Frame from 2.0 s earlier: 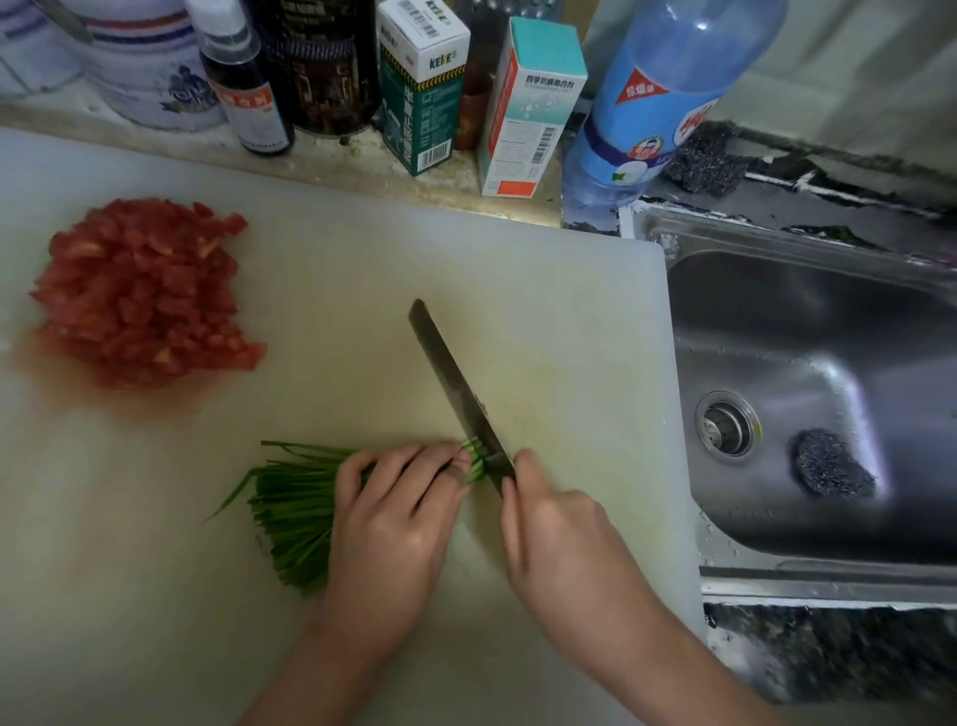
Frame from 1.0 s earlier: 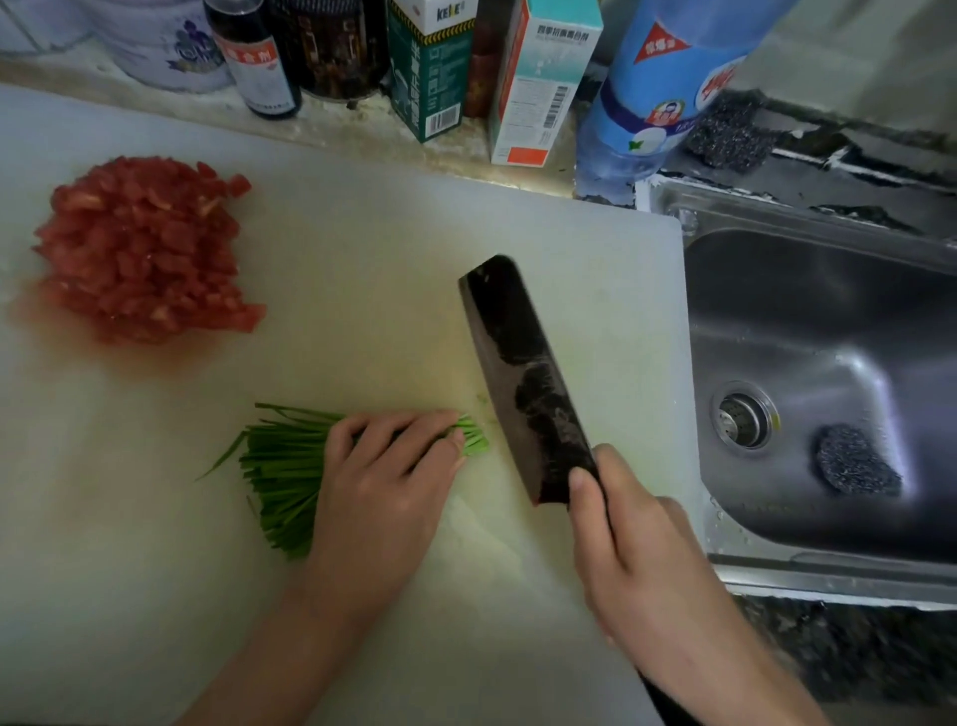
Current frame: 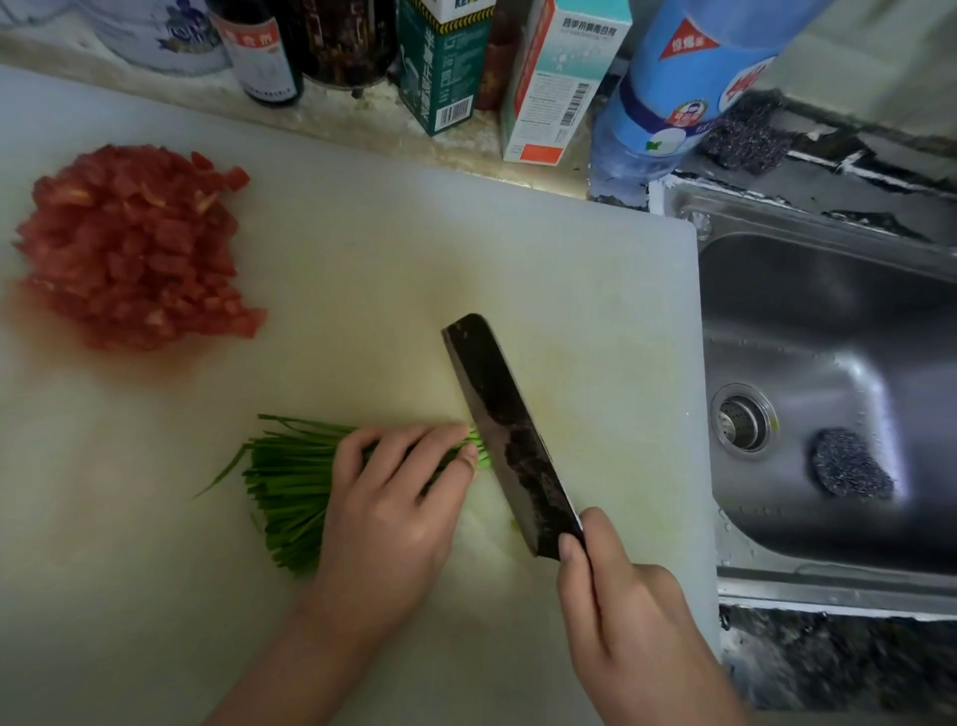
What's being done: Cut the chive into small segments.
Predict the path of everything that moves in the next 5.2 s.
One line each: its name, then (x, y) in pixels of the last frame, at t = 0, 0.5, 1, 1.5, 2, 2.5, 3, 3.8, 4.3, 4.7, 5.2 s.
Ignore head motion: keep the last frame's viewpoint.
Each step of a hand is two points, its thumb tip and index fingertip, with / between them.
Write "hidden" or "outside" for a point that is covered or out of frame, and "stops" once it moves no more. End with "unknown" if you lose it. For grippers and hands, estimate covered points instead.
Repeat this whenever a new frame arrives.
black-handled kitchen cleaver: (519, 457) (508, 455) (492, 372) (562, 476) (520, 392) (513, 467) (485, 469) (474, 396) (504, 403) (495, 451) (470, 450)
bunch of green chives: (338, 481) (339, 480) (343, 479) (337, 483) (324, 491) stops
left hand: (458, 464)/(459, 458) (461, 461)/(462, 463) (461, 456)/(455, 461) (463, 460)/(452, 463) (448, 470)/(440, 475) (450, 474)/(443, 468) (446, 476)/(439, 476) (440, 478)/(441, 480) (440, 476)/(433, 480) (434, 474)/(425, 483) (444, 476)/(433, 476)
right hand: (559, 553)/(549, 567) (541, 552)/(552, 547) (510, 417)/(517, 445) (602, 556)/(605, 574) (560, 439)/(581, 475) (550, 543)/(558, 568) (524, 575)/(542, 582) (494, 469)/(500, 488) (530, 471)/(542, 520) (529, 534)/(536, 565) (497, 553)/(509, 556)

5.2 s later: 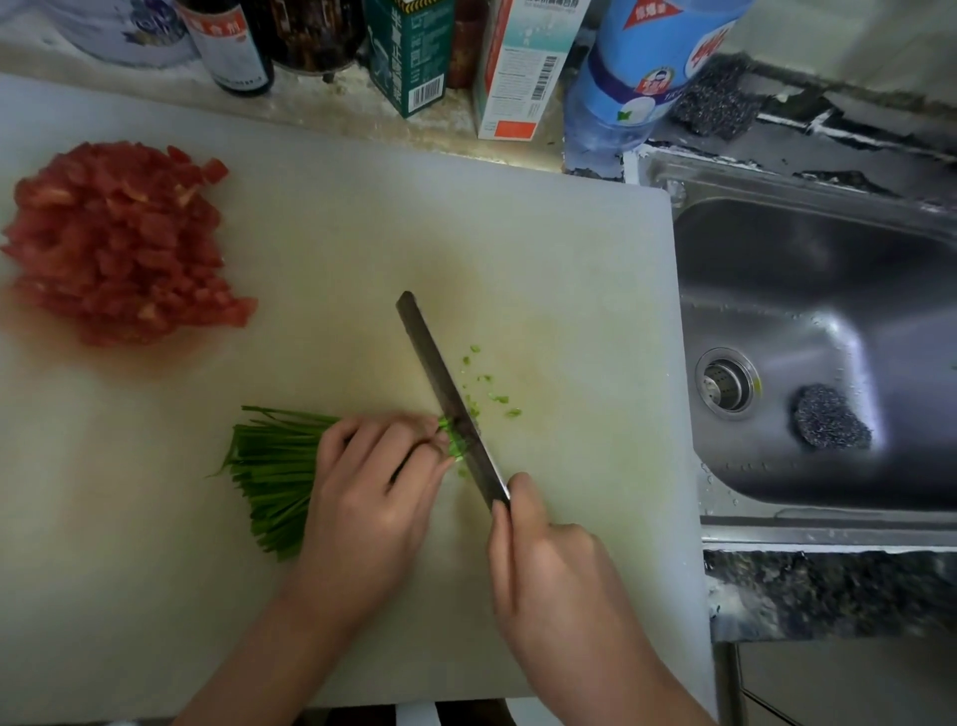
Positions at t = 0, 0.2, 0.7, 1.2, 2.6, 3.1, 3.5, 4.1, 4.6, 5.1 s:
black-handled kitchen cleaver: (462, 419) (449, 411) (457, 386) (449, 359) (470, 444) (429, 359) (460, 407) (498, 404) (475, 437) (456, 436)
left hand: (439, 446)/(429, 447) (437, 440)/(427, 450) (438, 442)/(427, 446) (440, 459)/(428, 447) (423, 452)/(416, 455) (428, 449)/(425, 454) (425, 451)/(420, 455) (428, 451)/(420, 440) (425, 450)/(411, 454) (436, 473)/(419, 445)
right hand: (492, 512)/(504, 515) (489, 512)/(502, 500) (477, 448)/(477, 451) (465, 410)/(468, 418) (503, 506)/(516, 519) (446, 422)/(456, 427) (480, 478)/(489, 488) (528, 467)/(544, 514) (509, 514)/(512, 533) (488, 533)/(500, 538)

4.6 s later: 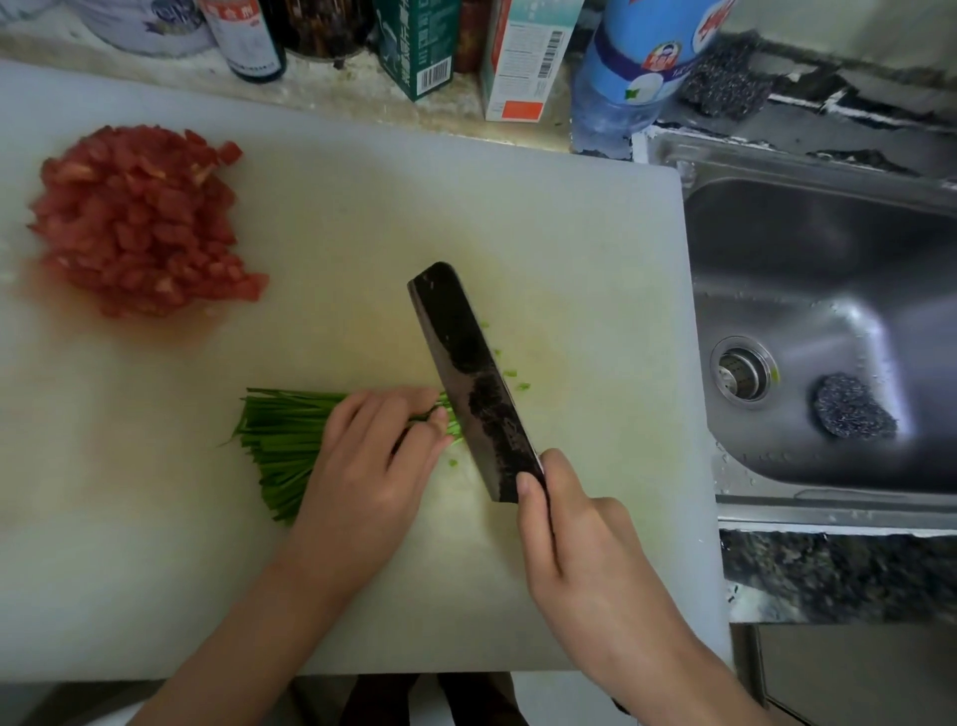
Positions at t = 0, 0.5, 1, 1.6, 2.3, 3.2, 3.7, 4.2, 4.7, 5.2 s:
black-handled kitchen cleaver: (483, 401) (464, 406) (445, 352) (463, 360) (511, 427) (454, 422) (451, 396) (466, 433) (465, 431) (440, 362)
left hand: (434, 423)/(420, 428) (445, 445)/(428, 418) (427, 434)/(427, 421) (429, 429)/(426, 425) (422, 430)/(412, 435) (422, 429)/(408, 435) (423, 430)/(417, 437) (420, 425)/(415, 440) (426, 426)/(412, 436) (428, 433)/(418, 423)
right hand: (517, 475)/(521, 497) (497, 500)/(509, 508) (466, 414)/(468, 410) (492, 406)/(499, 431) (553, 497)/(566, 531) (497, 493)/(513, 528) (474, 477)/(480, 476) (494, 527)/(504, 536) (486, 495)/(495, 513) (457, 419)/(467, 430)

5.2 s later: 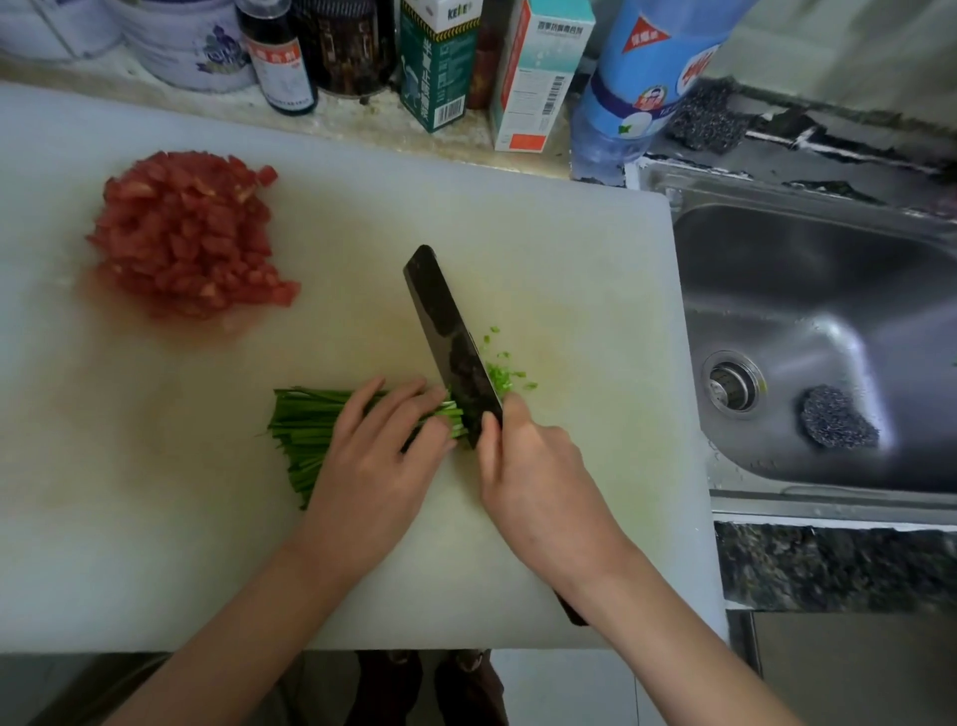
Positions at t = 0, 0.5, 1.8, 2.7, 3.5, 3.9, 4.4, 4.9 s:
black-handled kitchen cleaver: (459, 359) (456, 359) (472, 403) (464, 413) (440, 358) (466, 390) (480, 349) (476, 408)
left hand: (445, 427)/(436, 417) (442, 430)/(432, 378) (432, 432)/(423, 414) (433, 432)/(424, 424) (422, 427)/(422, 424) (432, 432)/(423, 424) (425, 447)/(428, 412) (427, 443)/(424, 411)
right hand: (475, 410)/(482, 422) (475, 408)/(481, 417) (496, 473)/(496, 490) (483, 482)/(485, 483) (462, 425)/(472, 409) (487, 444)/(490, 459) (503, 405)/(516, 435) (499, 480)/(511, 523)

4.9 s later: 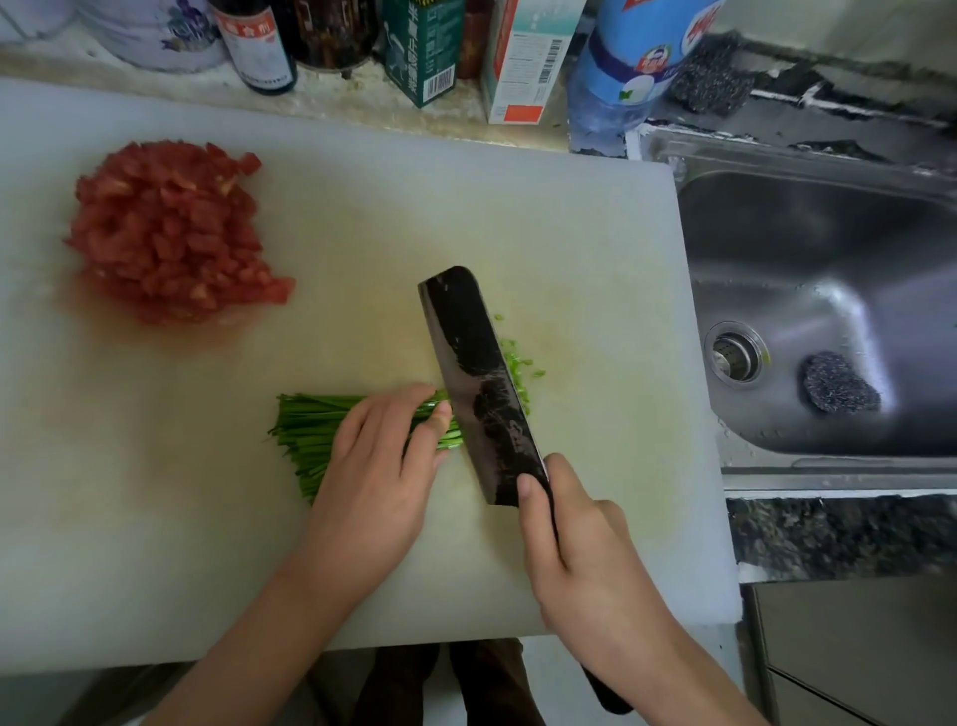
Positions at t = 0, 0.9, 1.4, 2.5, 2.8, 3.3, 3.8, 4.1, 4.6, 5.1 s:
black-handled kitchen cleaver: (487, 404) (468, 409) (477, 426) (470, 417) (456, 359) (499, 350) (479, 406) (475, 409) (464, 425) (447, 383)
left hand: (437, 437)/(432, 405) (430, 444)/(435, 425) (426, 441)/(433, 436) (428, 443)/(433, 432) (429, 443)/(436, 429) (433, 442)/(429, 426) (433, 436)/(431, 429) (436, 434)/(425, 431) stops
right hand: (515, 477)/(529, 519) (494, 497)/(508, 509) (496, 507)/(503, 507) (485, 483)/(497, 501) (475, 405)/(487, 428) (530, 398)/(558, 442) (512, 475)/(531, 508) (508, 479)/(523, 506) (485, 526)/(501, 519) (467, 487)/(483, 473)

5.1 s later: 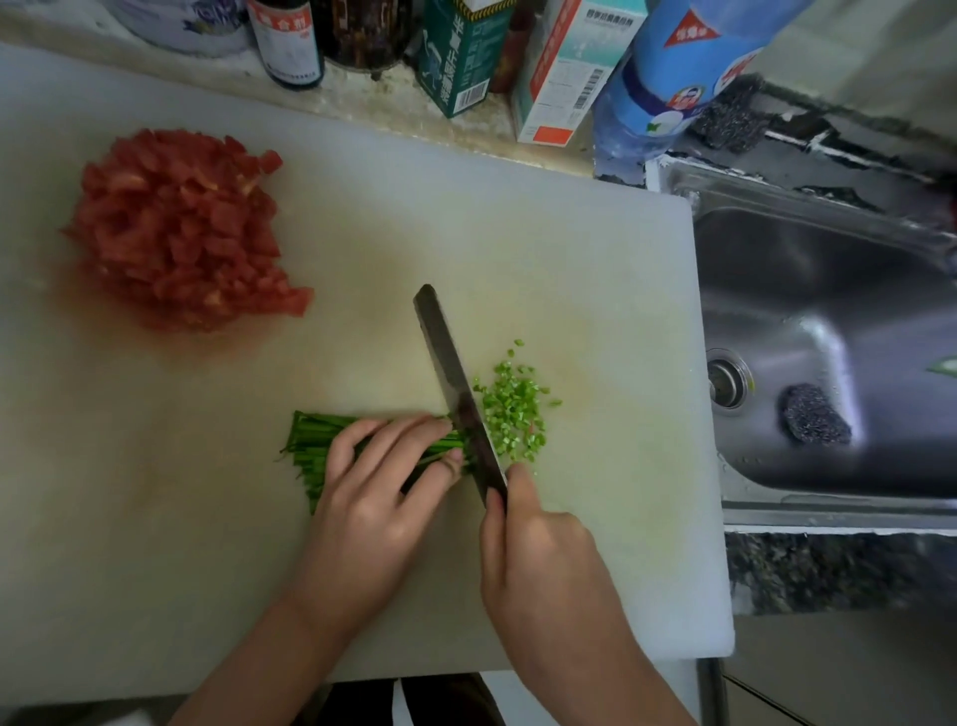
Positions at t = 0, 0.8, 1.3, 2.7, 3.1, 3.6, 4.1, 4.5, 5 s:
black-handled kitchen cleaver: (467, 409) (468, 419) (460, 380) (550, 427) (521, 459) (486, 462) (461, 435) (467, 456) (449, 409)
right hand: (484, 518)/(498, 503) (487, 507)/(493, 515) (483, 441)/(483, 442) (576, 484)/(596, 526) (557, 546)/(557, 556) (510, 579)/(521, 534) (486, 543)/(500, 539) (484, 574)/(502, 560) (475, 525)/(486, 511)

